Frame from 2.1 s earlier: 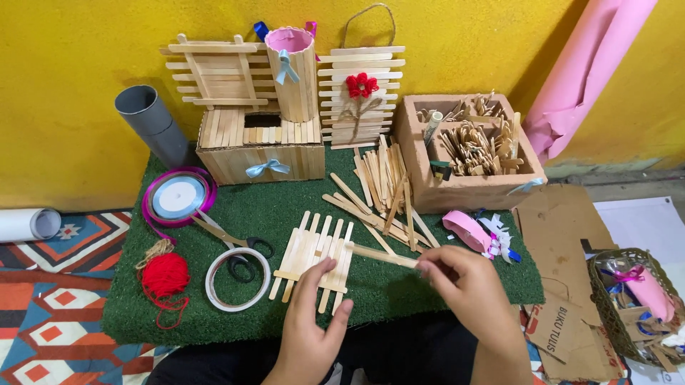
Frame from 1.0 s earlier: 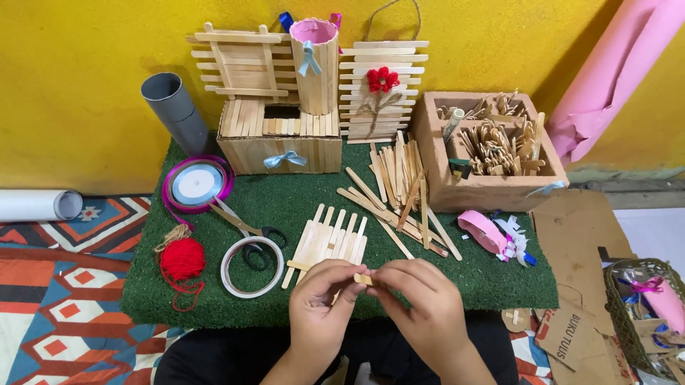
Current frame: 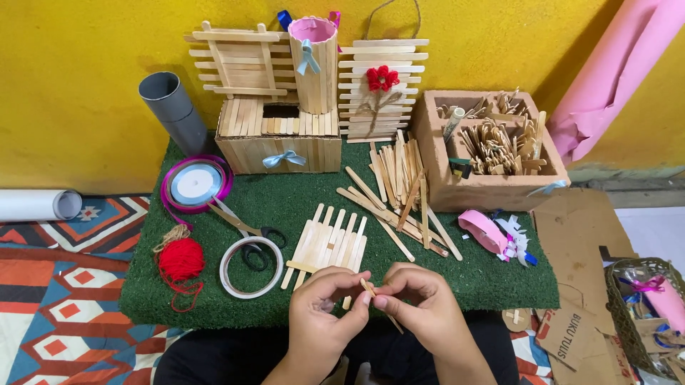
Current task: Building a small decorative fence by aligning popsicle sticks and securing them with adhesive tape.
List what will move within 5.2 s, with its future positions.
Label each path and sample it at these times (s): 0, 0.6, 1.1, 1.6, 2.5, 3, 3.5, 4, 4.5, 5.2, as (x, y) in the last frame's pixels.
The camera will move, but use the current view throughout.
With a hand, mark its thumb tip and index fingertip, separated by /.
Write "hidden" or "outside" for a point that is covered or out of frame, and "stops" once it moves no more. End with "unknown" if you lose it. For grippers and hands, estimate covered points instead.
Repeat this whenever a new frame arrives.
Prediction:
wooden popsicle stick: (379, 303) (368, 286) (367, 294) (365, 289) (364, 293) (367, 290) (362, 288) (360, 287) (364, 301) (350, 283)
left hand: (368, 305)/(367, 282) (371, 296)/(368, 274) (372, 300)/(367, 292) (366, 297)/(362, 282) (364, 300)/(364, 287) (369, 307)/(367, 292) (369, 305)/(363, 293) (368, 304)/(359, 298) (348, 287)/(345, 278) (348, 289)/(343, 281)
right hand: (375, 304)/(385, 305) (373, 299)/(376, 287) (374, 305)/(374, 303) (368, 299)/(371, 293) (368, 306)/(370, 298) (369, 299)/(370, 293) (367, 297)/(368, 299) (367, 296)/(370, 302) (354, 296)/(358, 284) (358, 291)/(357, 287)

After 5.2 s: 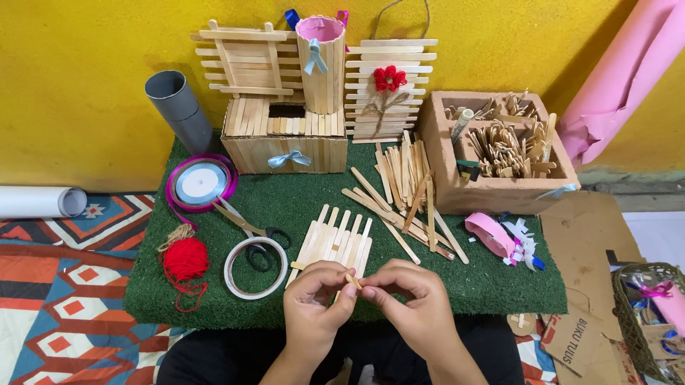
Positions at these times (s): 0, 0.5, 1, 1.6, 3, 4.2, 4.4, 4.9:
wooden popsicle stick: (356, 286) (355, 279) (348, 270) (340, 265) (305, 260) (232, 263) stops
white adhesive tape roll: (256, 268) (256, 268) (256, 268) (256, 268) (234, 260) (257, 264) (272, 258) (259, 265)
left hand: (354, 292)/(349, 284) (348, 285)/(345, 276) (311, 268)/(313, 257) (307, 258)/(312, 257) (257, 275)/(254, 251) (282, 311)/(238, 261) (280, 301)/(239, 250) (275, 296)/(255, 269)
right hand: (365, 294)/(364, 290) (366, 289)/(363, 279) (431, 251)/(439, 246) (379, 278)/(376, 265) (353, 271)/(353, 258) (289, 297)/(283, 283) (297, 285)/(292, 276) (290, 296)/(286, 284)

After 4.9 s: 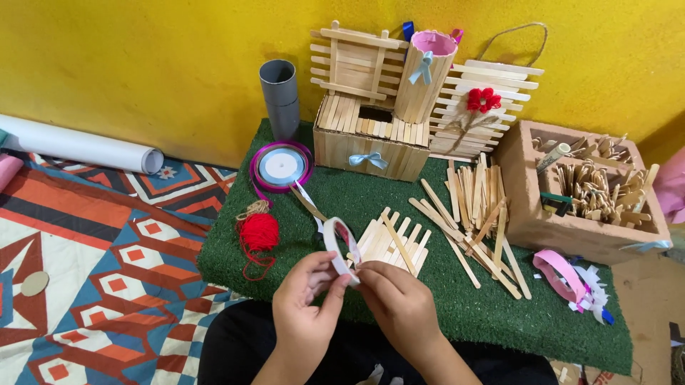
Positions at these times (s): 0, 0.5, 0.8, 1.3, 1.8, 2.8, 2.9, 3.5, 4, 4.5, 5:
wooden popsicle stick: (398, 245) (398, 245) (398, 245) (398, 245) (398, 245) (398, 245) (398, 245) (398, 245) (398, 245) (398, 245) (389, 232)
white adhesive tape roll: (342, 250) (310, 250) (310, 255) (301, 272) (318, 277) (334, 281) (335, 282) (334, 284) (304, 268) (294, 270) (315, 262)
black-handled scissors: (317, 213) (317, 213) (317, 213) (316, 218) (366, 255) (375, 276) (374, 276) (372, 279) (341, 238) (321, 237) (321, 237)
left hand: (347, 284)/(333, 254) (333, 283)/(315, 244) (324, 285)/(319, 261) (291, 274)/(290, 251) (311, 277)/(314, 250) (336, 297)/(343, 269) (337, 298)/(343, 270) (335, 300)/(341, 273) (300, 281)/(289, 242) (295, 279)/(290, 247) (339, 278)/(317, 229)
right hand: (359, 287)/(359, 274) (342, 288)/(331, 258) (345, 281)/(332, 264) (334, 242)/(338, 234) (382, 292)/(371, 258) (396, 319)/(382, 277) (393, 314)/(379, 277) (390, 312)/(382, 284) (329, 264)/(353, 246) (304, 248)/(301, 240) (382, 242)/(392, 221)

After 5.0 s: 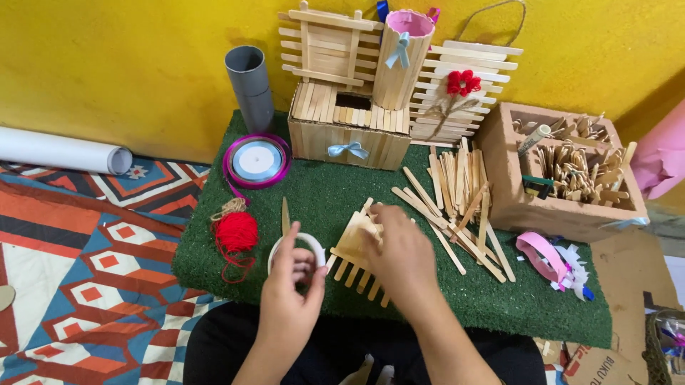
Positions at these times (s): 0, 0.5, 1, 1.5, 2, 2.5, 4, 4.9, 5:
wooden popsicle stick: (370, 227) (378, 238) (383, 283) (388, 264) (393, 261) (395, 260) (395, 308) (394, 275) (396, 279)
left hand: (323, 274)/(297, 225) (354, 260)/(340, 231) (372, 276)/(371, 262) (377, 281)/(379, 266) (378, 281)/(380, 265) (378, 281)/(380, 265) (382, 286)/(383, 286) (373, 278)/(374, 268) (374, 280)/(375, 271)
right hand: (366, 234)/(375, 211) (383, 251)/(393, 240) (383, 266)/(383, 268) (383, 268)/(384, 268) (382, 268)/(384, 266) (383, 268)/(383, 266) (388, 275)/(389, 278) stops

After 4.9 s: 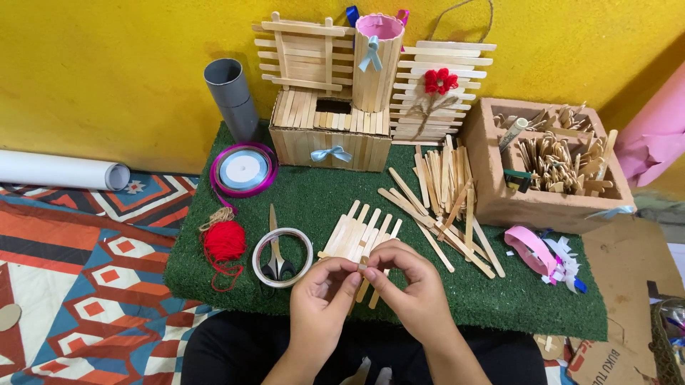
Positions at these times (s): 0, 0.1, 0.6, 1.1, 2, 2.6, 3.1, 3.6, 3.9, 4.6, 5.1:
wooden popsicle stick: (360, 274) (362, 278) (368, 292) (340, 268) (321, 258) stops
white adhesive tape roll: (283, 257) (283, 257) (283, 257) (283, 257) (231, 262) (235, 260) (238, 262) (264, 292) (297, 296) (309, 310) (298, 313)
black-handled scissors: (275, 252) (275, 252) (275, 252) (275, 252) (275, 252) (284, 248) (314, 210) (326, 258) (341, 274) (349, 281) (344, 283)
left hand: (359, 279)/(360, 269) (360, 281)/(361, 272) (364, 286)/(365, 277) (325, 266)/(324, 257) (225, 281)/(209, 236) (236, 288)/(225, 236) (241, 285)/(227, 235) (267, 279)/(267, 253) (291, 294)/(294, 265) (304, 308)/(309, 283) (295, 312)/(299, 293)
right hand: (367, 273)/(367, 272) (368, 276)/(370, 277) (373, 282)/(377, 282) (360, 297)/(359, 289) (305, 290)/(299, 276) (292, 279)/(297, 257) (314, 240)/(311, 218) (325, 314)/(330, 259) (362, 325)/(342, 276) (382, 300)/(355, 277) (369, 305)/(351, 281)

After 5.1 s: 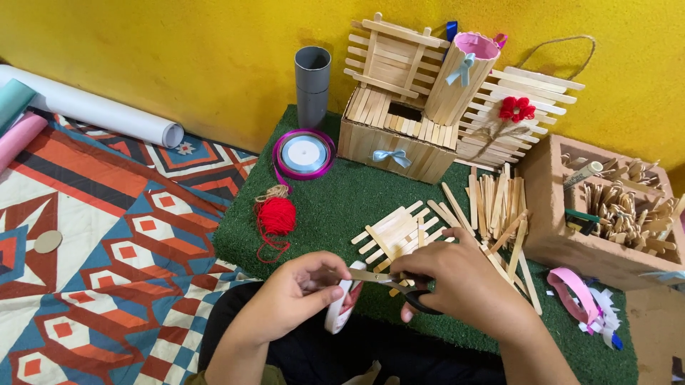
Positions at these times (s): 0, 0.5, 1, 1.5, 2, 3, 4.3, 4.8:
wooden popsicle stick: (421, 234) (421, 234) (421, 234) (431, 249) (414, 257) (418, 265) (416, 272) (416, 273)
white adhesive tape roll: (345, 298) (279, 256) (317, 262) (334, 239) stops
black-handled scissors: (392, 280) (321, 240) (325, 230) stops
left hand: (340, 297)/(347, 280) (269, 251)/(271, 219) (315, 262)/(322, 234) (352, 255)/(352, 223) (399, 288)/(401, 276) (402, 290)/(401, 289) stops
right hand: (411, 308)/(397, 280) (311, 267)/(334, 246) (327, 241)/(328, 241) (421, 275)/(440, 263) (411, 298)/(420, 277) (416, 308)/(415, 305) (412, 309)/(423, 311) (411, 309)/(423, 306)

